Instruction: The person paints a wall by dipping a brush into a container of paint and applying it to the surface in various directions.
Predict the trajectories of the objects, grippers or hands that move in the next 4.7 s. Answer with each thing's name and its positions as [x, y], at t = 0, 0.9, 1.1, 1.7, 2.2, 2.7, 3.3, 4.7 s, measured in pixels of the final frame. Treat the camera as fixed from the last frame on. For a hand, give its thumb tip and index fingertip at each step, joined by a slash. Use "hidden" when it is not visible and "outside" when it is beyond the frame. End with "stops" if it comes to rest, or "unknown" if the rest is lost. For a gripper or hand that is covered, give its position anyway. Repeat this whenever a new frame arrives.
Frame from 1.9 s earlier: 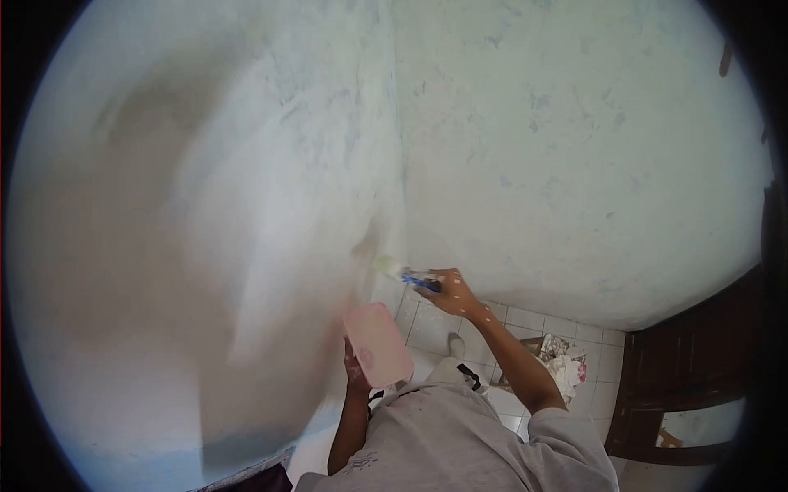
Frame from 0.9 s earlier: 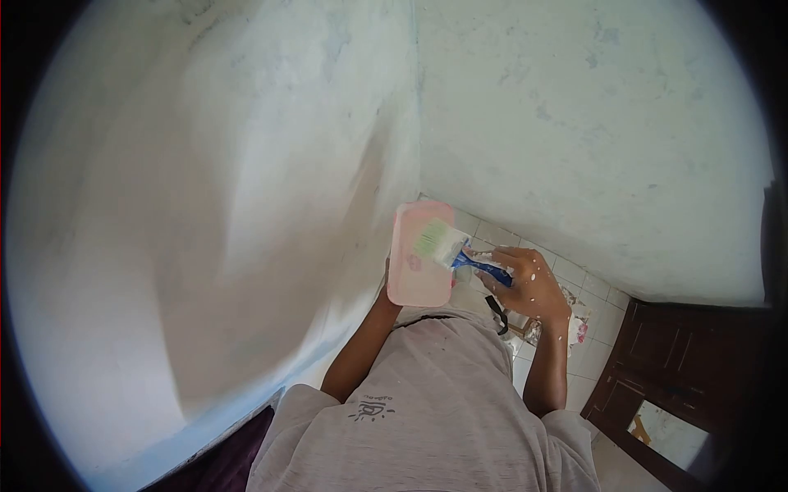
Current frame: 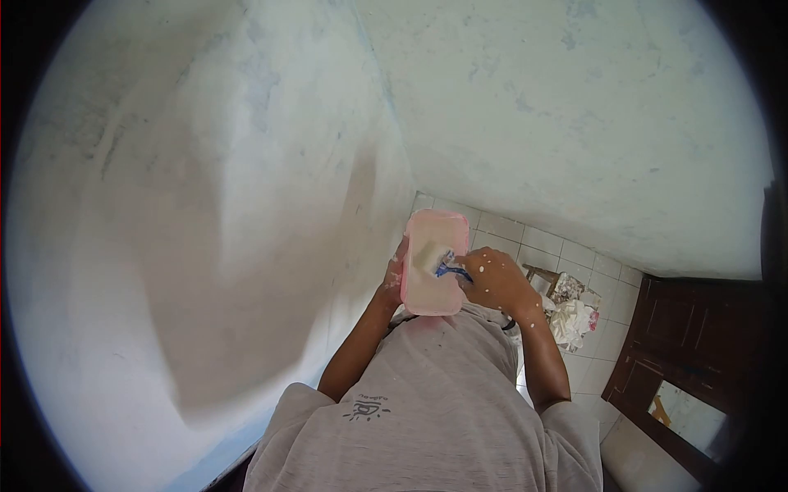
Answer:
pink plastic paint container: [435, 262] [446, 252] [446, 247] [453, 238] [476, 231] [489, 223] stops
blue-handled paintbrush: [446, 264] [451, 234] [449, 257] [463, 223] [482, 215] [511, 233] [509, 231] [520, 233]
left hand: [406, 236]/[436, 232] [412, 222]/[443, 219] [414, 219]/[446, 217] [422, 205]/[451, 201] [446, 203]/[467, 199] [461, 201]/[486, 195] [465, 216]/[482, 207] [459, 209]/[481, 202]
right hand: [463, 280]/[459, 262] [467, 251]/[465, 237] [468, 267]/[465, 254] [483, 238]/[478, 223] [498, 230]/[491, 215] [537, 238]/[527, 222] [531, 237]/[524, 221] [536, 232]/[530, 221]

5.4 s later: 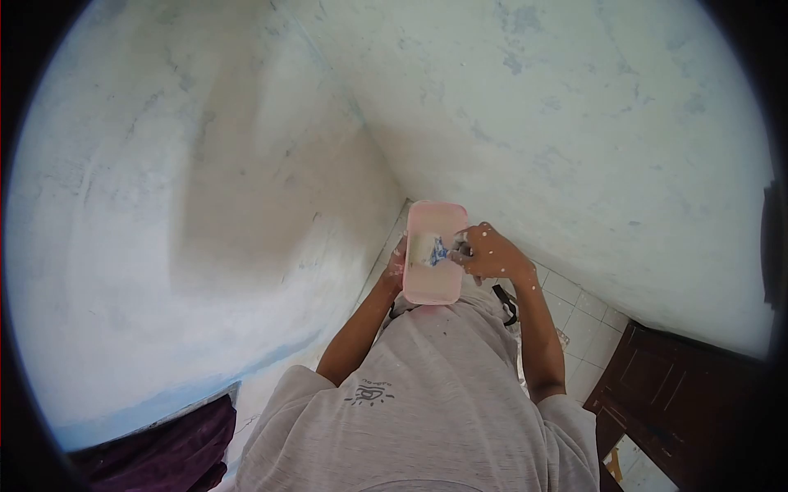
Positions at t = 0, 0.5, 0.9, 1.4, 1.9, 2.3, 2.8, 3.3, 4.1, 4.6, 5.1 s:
pink plastic paint container: [435, 253] [420, 240] [430, 238] [431, 234] [425, 231] [427, 229] [391, 219] [360, 264] [342, 359] [348, 352] hidden
blue-handled paintbrush: [440, 252] [441, 244] [440, 245] [438, 242] [442, 234] [433, 231] [440, 220] [422, 212] hidden hidden hidden
left hand: [404, 230]/[432, 228] [395, 221]/[422, 219] [397, 217]/[423, 215] [398, 214]/[425, 216] [391, 208]/[423, 207] [398, 204]/[422, 202] [355, 211]/[382, 199] [326, 251]/[359, 241] [313, 340]/[343, 335] [319, 339]/[349, 335] unknown
right hand: [456, 252]/[465, 254] [460, 251]/[469, 253] [453, 255]/[465, 234] [450, 253]/[459, 230] [460, 248]/[459, 222] [443, 241]/[443, 220] [457, 226]/[449, 229] [439, 230]/[432, 230] unknown

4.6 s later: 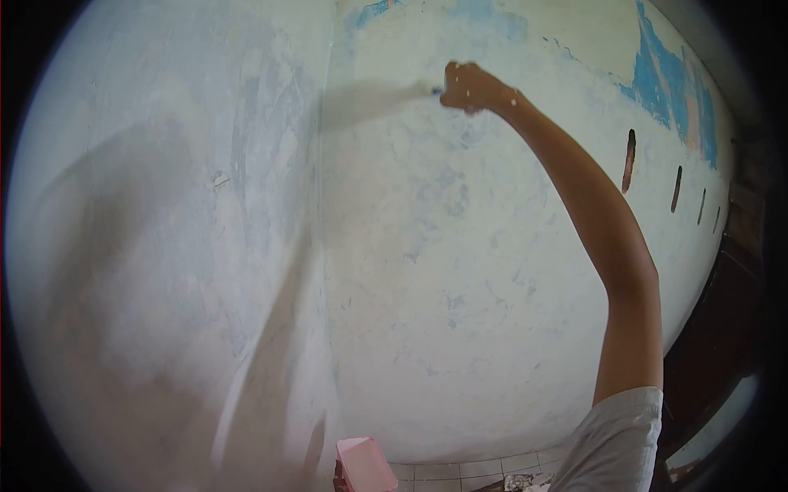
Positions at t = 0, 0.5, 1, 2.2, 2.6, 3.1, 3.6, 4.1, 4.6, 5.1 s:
blue-handled paintbrush: [437, 91] [437, 14] [398, 103] [387, 44] [391, 23] [385, 126] outside [383, 141] outside [365, 172]
right hand: [455, 100]/[459, 94] [444, 14]/[446, 16] [394, 95]/[401, 91] [374, 32]/[375, 35] [386, 22]/[387, 23] [393, 119]/[381, 119] outside [379, 134]/[367, 128] outside [351, 171]/[355, 167]

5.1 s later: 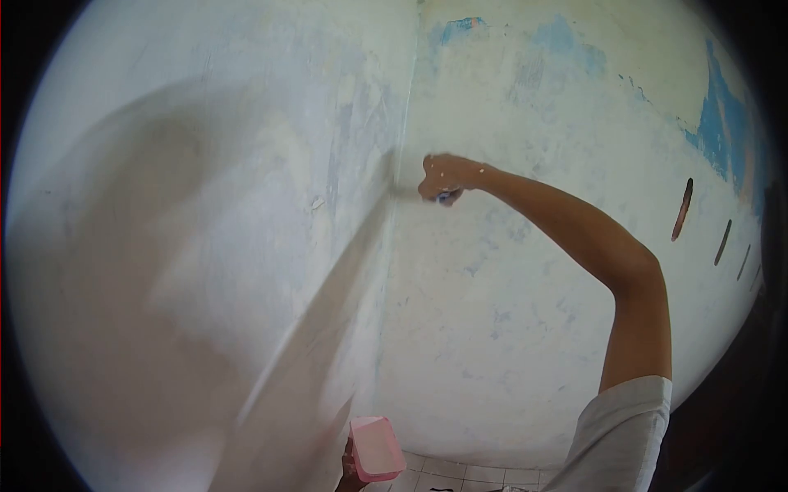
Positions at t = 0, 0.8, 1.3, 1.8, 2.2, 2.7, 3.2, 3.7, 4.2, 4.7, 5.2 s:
blue-handled paintbrush: [443, 197] [436, 157] [453, 73] [427, 166] [434, 159] [439, 61] [423, 200] [430, 13] [401, 258] [433, 189] [426, 161]
right hand: [431, 196]/[435, 190] [416, 152]/[427, 129] [446, 57]/[449, 60] [413, 155]/[420, 136] [434, 157]/[429, 154] [417, 51]/[426, 51] [425, 197]/[416, 197] [416, 10]/[420, 10] [389, 254]/[394, 233] [440, 188]/[429, 185] [409, 172]/[418, 157]

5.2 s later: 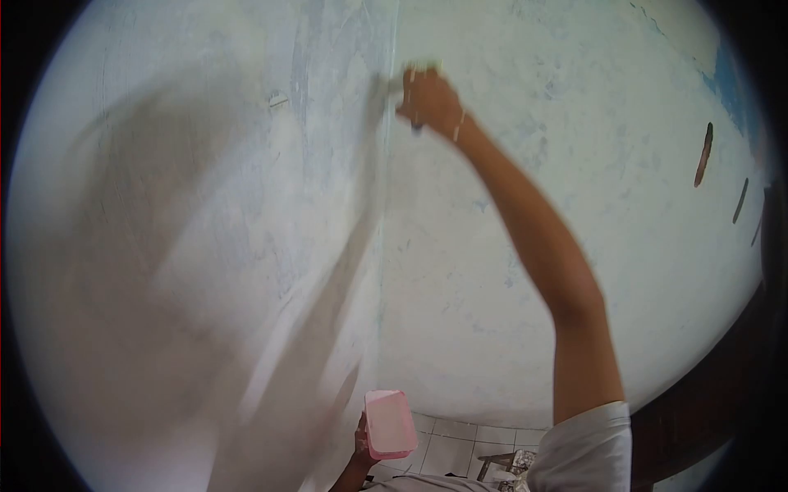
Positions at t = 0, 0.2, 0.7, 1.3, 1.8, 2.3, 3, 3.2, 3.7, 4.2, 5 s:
pink plastic paint container: [390, 424] [387, 425] [390, 426] [405, 440] [410, 445] [427, 449] [421, 442] [423, 444] [421, 448] [402, 451] [388, 455]
blue-handled paintbrush: [420, 86] [401, 194] [491, 33] [480, 256] [582, 27] [487, 295] [541, 166] [487, 304] [505, 166] [464, 283] [477, 220]
left hand: [365, 411]/[390, 401] [362, 412]/[386, 401] [362, 415]/[387, 406] [380, 430]/[400, 420] [384, 433]/[408, 425] [402, 434]/[429, 426] [396, 434]/[414, 423] [396, 436]/[417, 424] [396, 438]/[418, 426] [377, 439]/[399, 428] [364, 448]/[385, 433]
right hand: [400, 100]/[409, 82] [392, 213]/[396, 195] [486, 36]/[484, 32] [485, 263]/[492, 253] [566, 14]/[579, 23] [490, 293]/[499, 271] [541, 193]/[553, 165] [488, 323]/[494, 304] [507, 182]/[520, 169] [458, 303]/[465, 281] [472, 245]/[480, 218]

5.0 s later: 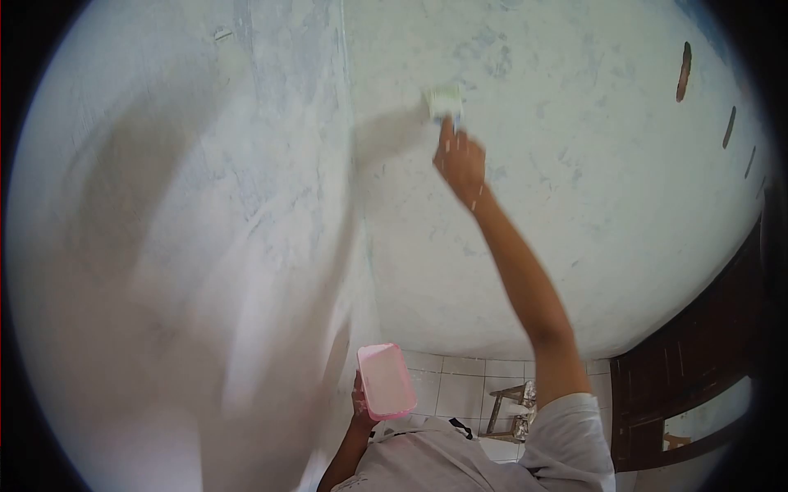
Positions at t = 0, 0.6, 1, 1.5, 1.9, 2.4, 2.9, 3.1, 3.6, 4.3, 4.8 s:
blue-handled paintbrush: [447, 118] [450, 85] [443, 216] [454, 37] [436, 244] outside [428, 237] [441, 130] [411, 103] outside [419, 261]
right hand: [446, 144]/[450, 115] [450, 106]/[444, 117] [441, 209]/[435, 214] [450, 34]/[444, 44] [432, 239]/[427, 246] outside/[442, 5] [428, 215]/[423, 226] [434, 115]/[436, 118] [405, 109]/[401, 117] outside [413, 241]/[411, 247]

